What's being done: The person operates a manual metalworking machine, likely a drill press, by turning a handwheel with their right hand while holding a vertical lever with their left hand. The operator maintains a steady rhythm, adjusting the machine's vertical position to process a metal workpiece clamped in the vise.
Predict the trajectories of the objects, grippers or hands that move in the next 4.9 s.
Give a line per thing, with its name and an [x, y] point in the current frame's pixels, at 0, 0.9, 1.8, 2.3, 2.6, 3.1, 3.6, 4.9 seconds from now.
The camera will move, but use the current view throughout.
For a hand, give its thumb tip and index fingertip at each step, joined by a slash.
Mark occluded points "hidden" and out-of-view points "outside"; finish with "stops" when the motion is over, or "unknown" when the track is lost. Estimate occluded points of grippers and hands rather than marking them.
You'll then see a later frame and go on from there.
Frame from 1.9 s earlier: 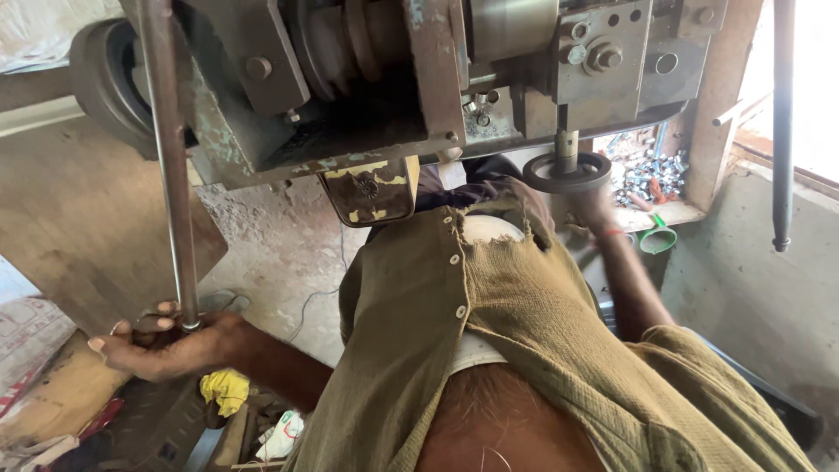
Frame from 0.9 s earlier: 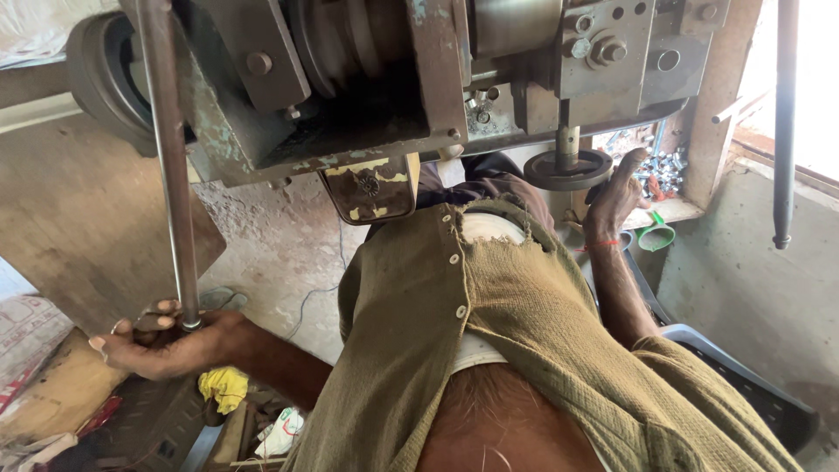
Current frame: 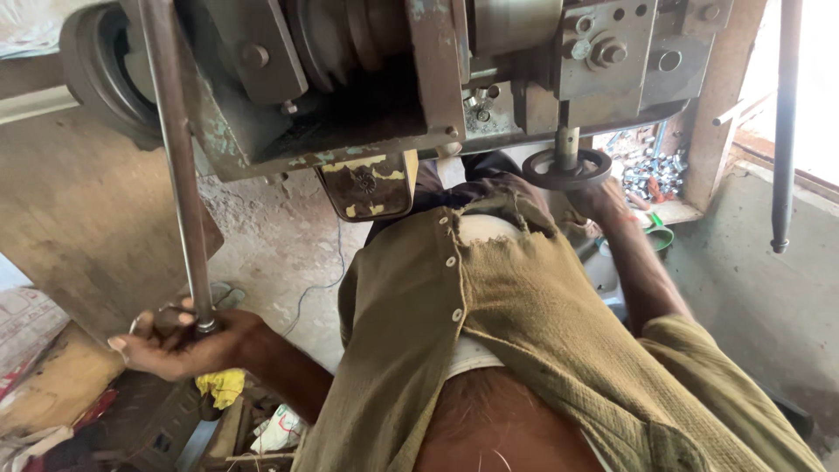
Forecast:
long steel lever: [181, 165] [172, 162] [170, 158] [161, 161] [178, 166] [166, 160] stops
left hand: [128, 339]/[114, 323] [116, 353]/[103, 323] [147, 315]/[95, 328] [118, 343]/[80, 324] [153, 326]/[105, 336] [136, 320]/[112, 318] [109, 351]/[127, 317] [154, 303]/[97, 339]
right hand: [554, 181]/[542, 170] [622, 165]/[580, 180] [568, 178]/[555, 194] [549, 203]/[543, 208] [561, 176]/[551, 166] [537, 176]/[540, 163] [639, 160]/[590, 164] [533, 190]/[526, 189]

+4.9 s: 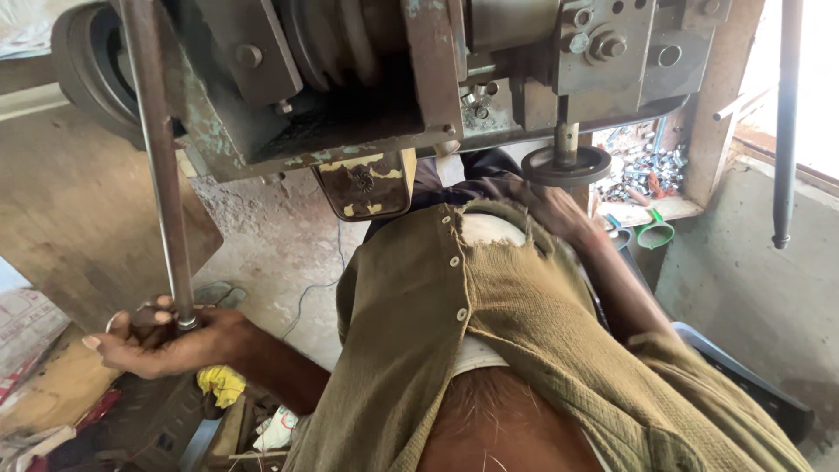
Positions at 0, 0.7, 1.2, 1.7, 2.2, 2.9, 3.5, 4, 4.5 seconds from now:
left hand: [154, 304]/[97, 342] [106, 349]/[108, 321] [140, 327]/[89, 335] [150, 317]/[114, 334] [106, 351]/[115, 325] [115, 340]/[86, 326] [114, 352]/[119, 320] stops
right hand: [533, 189]/[527, 188] [554, 179]/[559, 167] [647, 164]/[595, 160] [650, 156]/[594, 160] [554, 174]/[555, 174] [535, 184]/[531, 178] [604, 172]/[574, 184] [648, 160]/[594, 175] [546, 185]/[538, 194]

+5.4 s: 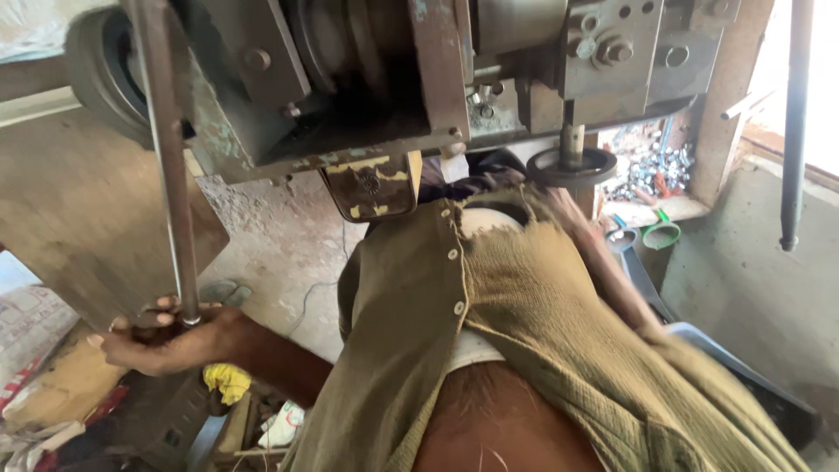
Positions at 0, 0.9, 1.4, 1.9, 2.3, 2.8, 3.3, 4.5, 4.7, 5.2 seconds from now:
left hand: [114, 345]/[104, 325] [104, 348]/[126, 320] [115, 352]/[117, 322] [116, 350]/[119, 319] [167, 323]/[122, 337] [93, 349]/[121, 327] [95, 346]/[131, 327] [110, 348]/[126, 327] [175, 305]/[118, 337] [159, 319]/[115, 345]
right hand: [534, 191]/[526, 188] [647, 159]/[597, 183] [646, 162]/[590, 180] [593, 193]/[581, 193] [559, 174]/[548, 166] [541, 182]/[539, 176] [646, 159]/[595, 169] [541, 201]/[535, 201] [570, 175]/[561, 168] [567, 174]/[566, 166]

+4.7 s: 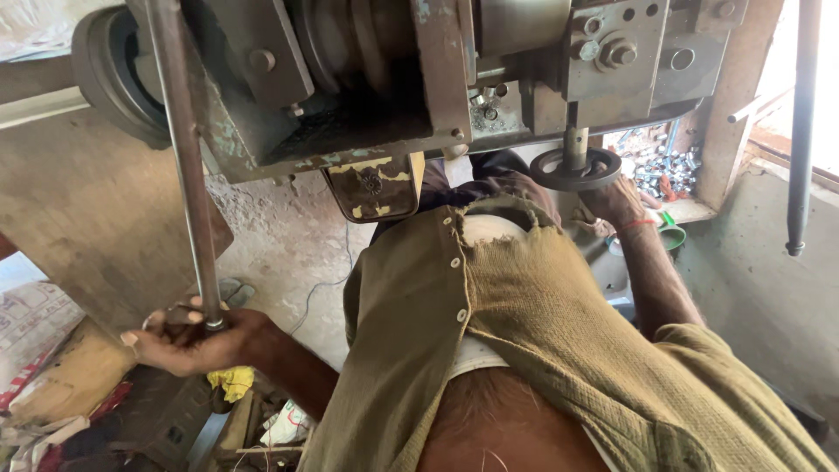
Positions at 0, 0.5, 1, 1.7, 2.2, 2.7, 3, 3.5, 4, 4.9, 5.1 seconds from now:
left hand: [178, 302]/[120, 334] [162, 316]/[118, 341] [105, 346]/[135, 321] [112, 346]/[132, 317] [108, 342]/[130, 320] [100, 338]/[125, 314] [104, 340]/[134, 316] [109, 350]/[128, 316] [150, 322]/[116, 329] [171, 301]/[119, 338] [157, 305]/[108, 340]
right hand: [573, 176]/[564, 169] [570, 175]/[569, 167] [650, 165]/[600, 158] [603, 175]/[577, 198] [569, 205]/[559, 209] [534, 190]/[527, 192] [561, 178]/[556, 167] [650, 163]/[597, 161] [652, 161]/[599, 176] [563, 171]/[551, 164] [540, 199]/[541, 194]

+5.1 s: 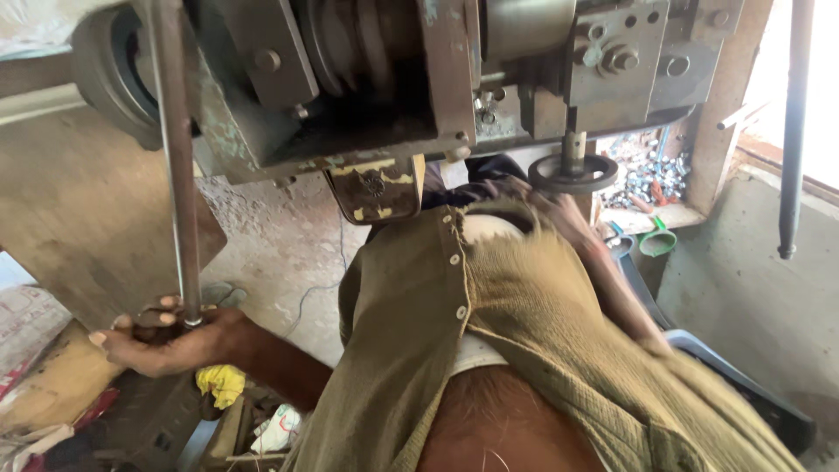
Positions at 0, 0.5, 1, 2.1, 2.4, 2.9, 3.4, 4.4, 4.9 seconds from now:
left hand: [154, 304]/[104, 340] [123, 352]/[104, 321] [101, 350]/[127, 321] [159, 324]/[114, 340] [97, 350]/[129, 324] [133, 337]/[122, 320] [108, 347]/[126, 316] [106, 355]/[100, 326] [107, 350]/[123, 318]
right hand: [538, 201]/[539, 197] [584, 183]/[561, 199] [649, 161]/[597, 162] [569, 181]/[550, 173] [552, 195]/[543, 185] [607, 179]/[572, 189] [651, 167]/[595, 175] [532, 197]/[530, 185] [561, 205]/[556, 191]

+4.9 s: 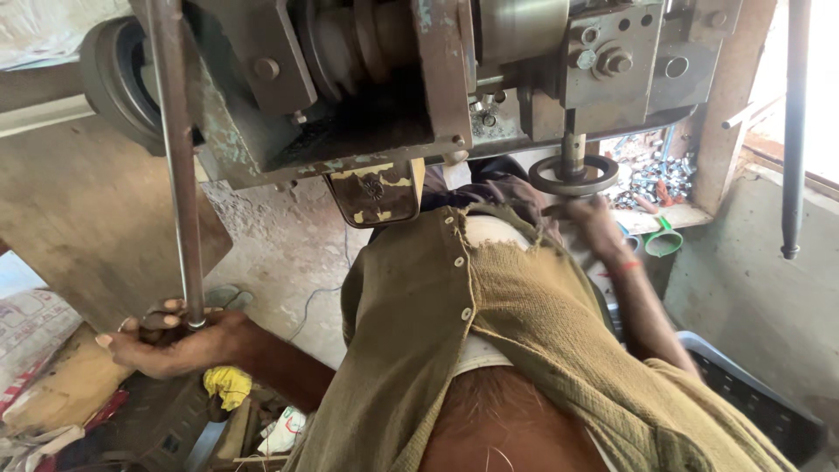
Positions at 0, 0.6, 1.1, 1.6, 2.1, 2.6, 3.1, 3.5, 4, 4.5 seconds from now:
left hand: [110, 352]/[126, 320] [142, 333]/[113, 327] [116, 351]/[120, 320] [106, 346]/[119, 319] [184, 313]/[144, 346] [104, 351]/[135, 326] [167, 310]/[115, 343] [165, 309]/[114, 341] [169, 309]/[118, 341] [168, 302]/[117, 335]
right hand: [559, 204]/[554, 191] [636, 169]/[588, 171] [650, 162]/[594, 173] [522, 180]/[520, 176] [549, 184]/[540, 171] [590, 185]/[579, 177] [639, 170]/[590, 172] [653, 165]/[597, 169] [536, 186]/[532, 190] [534, 180]/[539, 180]

